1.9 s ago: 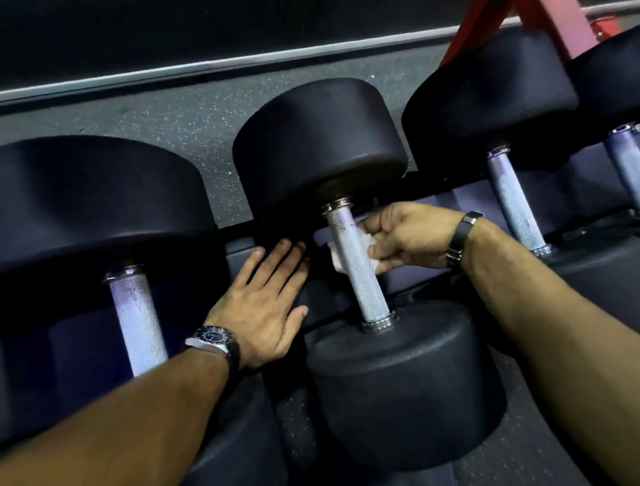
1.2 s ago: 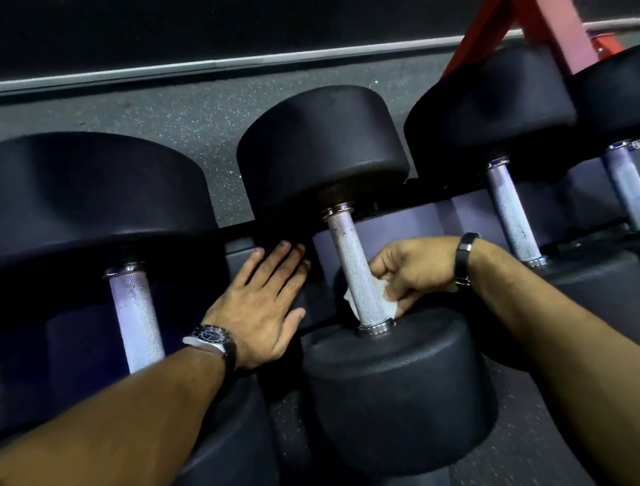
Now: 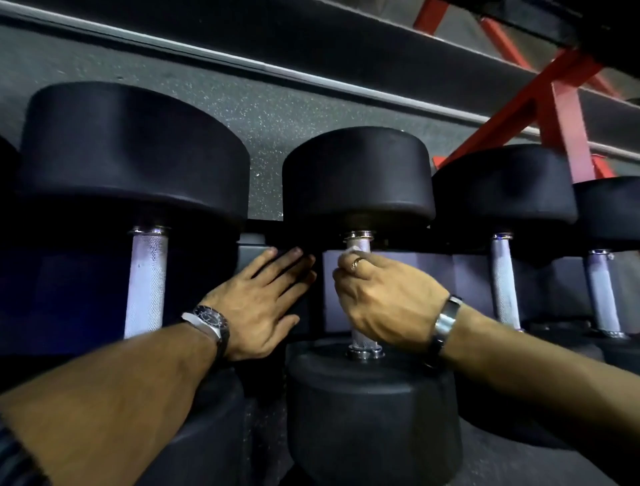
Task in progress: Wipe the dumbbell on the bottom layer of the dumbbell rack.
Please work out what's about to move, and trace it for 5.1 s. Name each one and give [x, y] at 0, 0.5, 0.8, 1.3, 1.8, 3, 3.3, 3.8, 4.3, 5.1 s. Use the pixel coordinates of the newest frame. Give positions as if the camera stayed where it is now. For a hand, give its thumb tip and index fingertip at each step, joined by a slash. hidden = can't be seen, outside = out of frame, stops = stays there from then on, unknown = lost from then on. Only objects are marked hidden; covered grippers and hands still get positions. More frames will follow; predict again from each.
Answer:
white wet wipe: [351, 252] [349, 250] [350, 271] [352, 309] [354, 354] [567, 282] [551, 261] [498, 270] [495, 255] [500, 277]
left hand: [294, 314]/[304, 271] [294, 315]/[303, 273] [295, 315]/[305, 271] [295, 314]/[304, 272] [295, 314]/[303, 271] [446, 304]/[448, 292] [450, 317]/[465, 281] [444, 316]/[461, 285] [441, 314]/[458, 283] [442, 314]/[456, 283]
right hand: [344, 292]/[352, 296] [338, 295]/[351, 305] [339, 316]/[355, 326] [343, 278]/[359, 295] [374, 347]/[348, 348] [569, 290]/[595, 317] [557, 263]/[563, 262] [513, 276]/[496, 267] [501, 266]/[486, 256] [508, 290]/[493, 279]

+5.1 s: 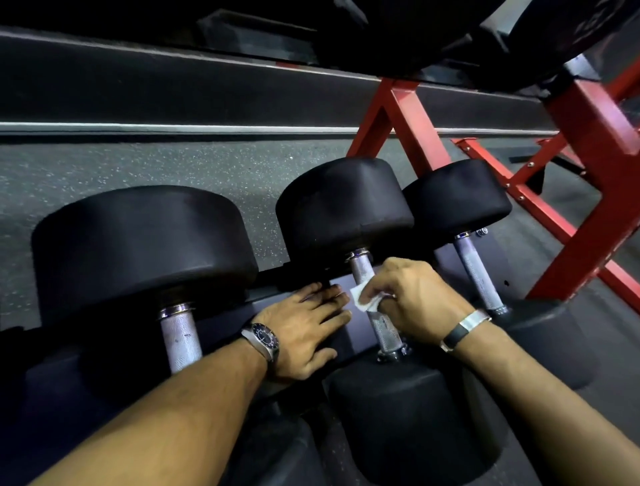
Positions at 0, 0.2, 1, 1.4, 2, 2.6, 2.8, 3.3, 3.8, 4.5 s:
white wet wipe: [365, 297] [357, 287] [378, 308] [389, 327] [381, 329] [384, 286] [380, 274] [380, 274] [386, 291] [377, 273]
right hand: [376, 308]/[358, 302] [370, 296]/[352, 290] [385, 314]/[370, 308] [386, 329]/[383, 322] [390, 345]/[379, 330] [373, 272]/[392, 294] [371, 267]/[390, 292] [372, 269]/[386, 288] [378, 295]/[397, 306] [371, 266]/[382, 285]

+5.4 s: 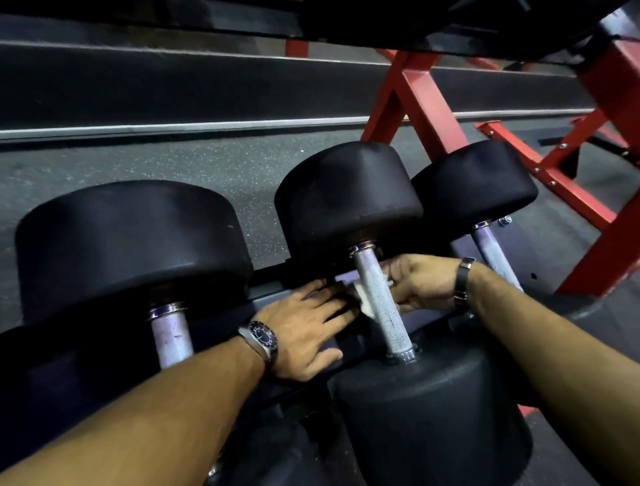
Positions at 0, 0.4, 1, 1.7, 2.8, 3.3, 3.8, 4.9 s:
white wet wipe: [370, 297] [381, 282] [380, 287] [349, 266] hidden hidden hidden [425, 275]
left hand: [337, 351]/[349, 308] [337, 349]/[351, 306] [338, 349]/[351, 305] [337, 349]/[349, 305] [339, 346]/[350, 304] [339, 347]/[349, 304] [345, 349]/[348, 303] [382, 338]/[362, 283]
right hand: [381, 306]/[358, 300] [385, 293]/[373, 285] [388, 297]/[379, 298] [369, 265]/[356, 256] [362, 307]/[366, 309] [372, 318]/[380, 322] [368, 304]/[386, 313] [439, 291]/[432, 276]

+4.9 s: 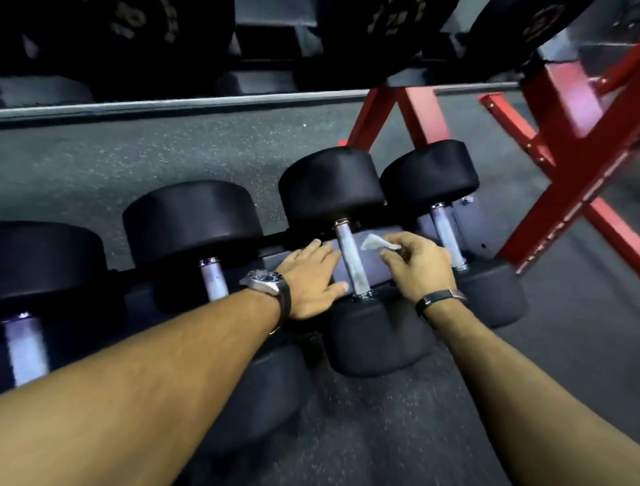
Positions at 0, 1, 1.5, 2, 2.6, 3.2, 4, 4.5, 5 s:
white wet wipe: [377, 243] [474, 214] [444, 221] [444, 226] [442, 230] [447, 231] [454, 247] [440, 220] [459, 260]
left hand: [346, 282]/[339, 247] [432, 250]/[424, 225] [412, 260]/[413, 234] [412, 262]/[420, 239] stops
right hand: [385, 253]/[382, 243] [479, 216]/[471, 208] [450, 234]/[445, 230] [446, 228]/[438, 221] [443, 229]/[439, 228] [450, 231]/[449, 227] [456, 243]/[452, 242] [442, 216]/[437, 210] [461, 266]/[467, 260]

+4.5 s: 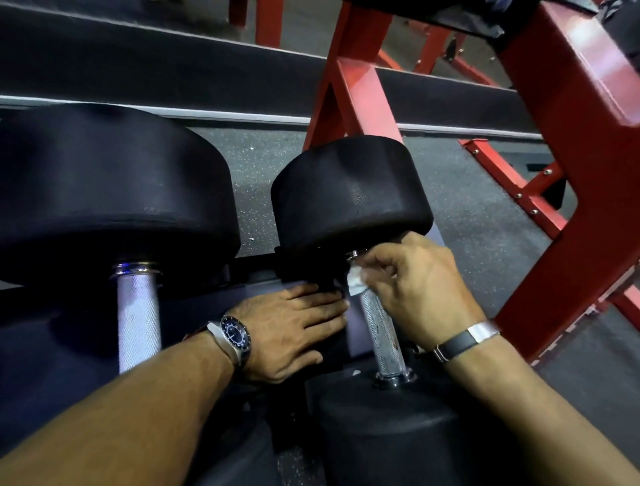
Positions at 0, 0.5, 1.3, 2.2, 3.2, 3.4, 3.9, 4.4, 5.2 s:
white wet wipe: [357, 281] [387, 364] [387, 281] [388, 295] [409, 335] [351, 285] [356, 299] [363, 320] [412, 331]
right hand: [360, 272]/[352, 260] [390, 376]/[402, 366] [378, 275]/[373, 278] [386, 296]/[372, 293] [405, 335]/[394, 338] [371, 299]/[350, 277] [373, 308]/[350, 290] [381, 328]/[363, 319] [421, 322]/[398, 340]

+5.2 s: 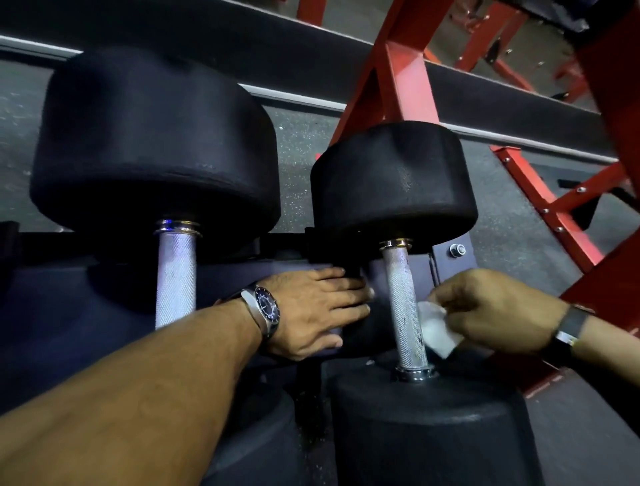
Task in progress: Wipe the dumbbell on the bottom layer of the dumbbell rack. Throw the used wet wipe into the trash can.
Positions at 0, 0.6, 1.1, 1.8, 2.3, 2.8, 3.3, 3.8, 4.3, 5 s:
white wet wipe: [438, 329] [368, 268] [377, 268] [374, 266] [390, 310] [408, 362] [418, 280] hidden hidden hidden
left hand: [340, 334]/[361, 301] [341, 331]/[359, 298] [343, 330]/[363, 299] [343, 330]/[363, 299] [340, 331]/[360, 300] [338, 329]/[357, 300] [348, 345]/[329, 301] unknown
right hand: [448, 321]/[423, 335] [379, 291]/[386, 295] [376, 311]/[389, 319] [371, 315]/[390, 325] [379, 301]/[399, 314] [408, 331]/[390, 365] [436, 272]/[446, 254] unknown

